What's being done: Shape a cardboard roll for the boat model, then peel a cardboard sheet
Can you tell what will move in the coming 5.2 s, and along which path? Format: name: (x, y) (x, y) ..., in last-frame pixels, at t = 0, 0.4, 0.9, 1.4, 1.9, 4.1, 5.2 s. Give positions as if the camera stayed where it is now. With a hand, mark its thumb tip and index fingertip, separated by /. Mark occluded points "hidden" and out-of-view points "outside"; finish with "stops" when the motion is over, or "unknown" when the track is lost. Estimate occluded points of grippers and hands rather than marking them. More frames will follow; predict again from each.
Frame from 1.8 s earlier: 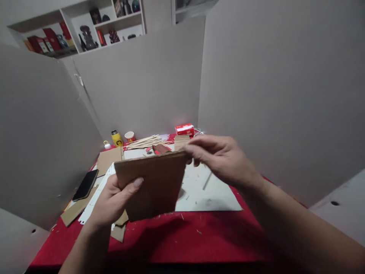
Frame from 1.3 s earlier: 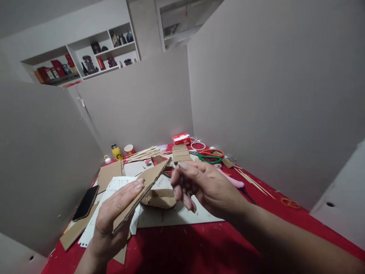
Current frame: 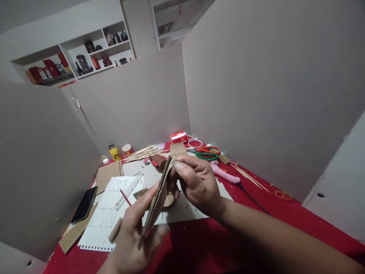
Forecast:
corrugated cardboard sheet: (156, 199) (153, 223) (150, 228) (148, 229) (151, 225) (160, 205) (123, 169)
left hand: (160, 226)/(156, 187) (159, 192)/(176, 183) (153, 195)/(170, 200) (149, 190)/(150, 212) (146, 191)/(147, 211) (122, 175)/(122, 187) (92, 171)/(98, 174)
right hand: (171, 162)/(171, 178) (160, 187)/(169, 207) (159, 188)/(163, 205) (154, 194)/(164, 210) (158, 195)/(164, 213) (206, 187)/(201, 159) unknown

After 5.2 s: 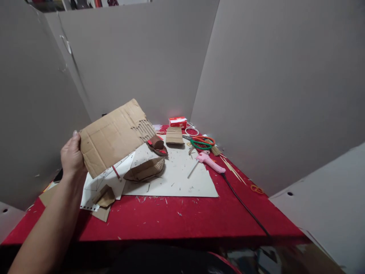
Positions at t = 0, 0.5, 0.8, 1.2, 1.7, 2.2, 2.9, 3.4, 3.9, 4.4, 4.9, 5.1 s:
corrugated cardboard sheet: (115, 138) (118, 136) (119, 135) (153, 158) (166, 152) (155, 182) (155, 192) (155, 193) (155, 194) (160, 199) (154, 192) (156, 196)

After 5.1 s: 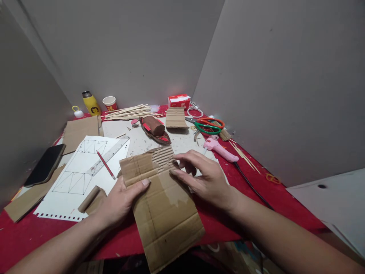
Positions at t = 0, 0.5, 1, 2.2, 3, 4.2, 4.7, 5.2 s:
corrugated cardboard sheet: (163, 207) (165, 212) (157, 198) (242, 155) (267, 182) (279, 195) (287, 243) (242, 159)
wide brown paper scrap: hidden hidden hidden hidden hidden (232, 169) (184, 185) (116, 237)
left hand: (150, 179)/(151, 162) (154, 183)/(155, 166) (144, 174)/(147, 161) (275, 186)/(247, 203) (245, 181)/(253, 213) (231, 187)/(214, 219) (157, 198)/(146, 231) (107, 272)/outside
right hand: (175, 169)/(174, 166) (172, 172)/(171, 176) (184, 165)/(184, 162) (237, 181)/(265, 162) (254, 200)/(301, 181) (310, 177)/(280, 178) (351, 161)/(275, 167) (315, 113)/(303, 123)

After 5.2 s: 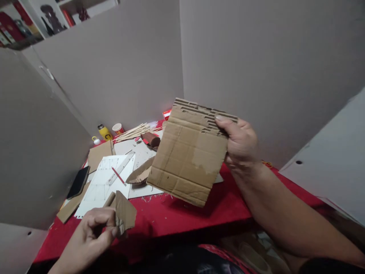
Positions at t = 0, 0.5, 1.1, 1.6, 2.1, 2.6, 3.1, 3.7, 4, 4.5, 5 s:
corrugated cardboard sheet: (191, 152) (170, 181) (155, 197) (172, 196) (172, 193) (172, 190) (174, 189) (171, 191) (171, 192) (171, 189) (170, 189)
left hand: (120, 229)/(106, 246) (105, 241)/(108, 241) (145, 172)/(152, 167) (159, 166)/(156, 167) (159, 168)/(159, 165) (161, 170)/(162, 165) (160, 169)/(162, 163) (161, 168)/(163, 168) (157, 173)/(163, 172) (162, 176)/(162, 163) (157, 173)/(164, 173)
right hand: (213, 119)/(213, 125) (178, 145)/(174, 148) (173, 150)/(164, 147) (169, 162)/(169, 167) (170, 162)/(170, 167) (171, 163)/(170, 168) (172, 163)/(170, 167) (169, 164)/(166, 169) stops

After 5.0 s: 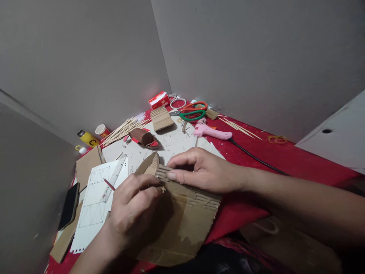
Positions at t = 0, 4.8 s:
corrugated cardboard sheet: (176, 217) (170, 199)
left hand: (153, 193)/(163, 194) (164, 199)/(161, 187)
right hand: (166, 177)/(165, 185) (167, 153)/(173, 157)

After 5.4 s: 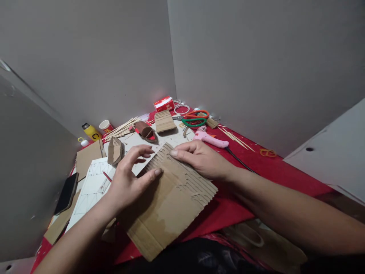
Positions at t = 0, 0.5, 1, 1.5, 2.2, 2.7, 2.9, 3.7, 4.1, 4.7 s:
corrugated cardboard sheet: (167, 200) (181, 196) (182, 196) (181, 196) (180, 195) (177, 203) (176, 205) (172, 170) (165, 184) (151, 160)
brown paper strip: hidden hidden hidden (167, 167) (158, 181) (155, 189) (158, 190) (111, 251) hidden hidden
left hand: (160, 169)/(155, 156) (167, 165)/(169, 156) (167, 160)/(169, 163) (165, 169)/(167, 167) (151, 185)/(156, 189) (146, 197)/(153, 199) (147, 191)/(156, 197) (111, 229)/(116, 236) (76, 246)/(79, 243) (147, 164)/(148, 153)
right hand: (168, 154)/(185, 165) (173, 153)/(192, 164) (175, 155)/(195, 164) (175, 154)/(195, 164) (175, 157)/(195, 165) (172, 157)/(185, 168) (171, 158)/(184, 168) (187, 127)/(196, 140) (175, 146)/(183, 155) (149, 144)/(151, 149)

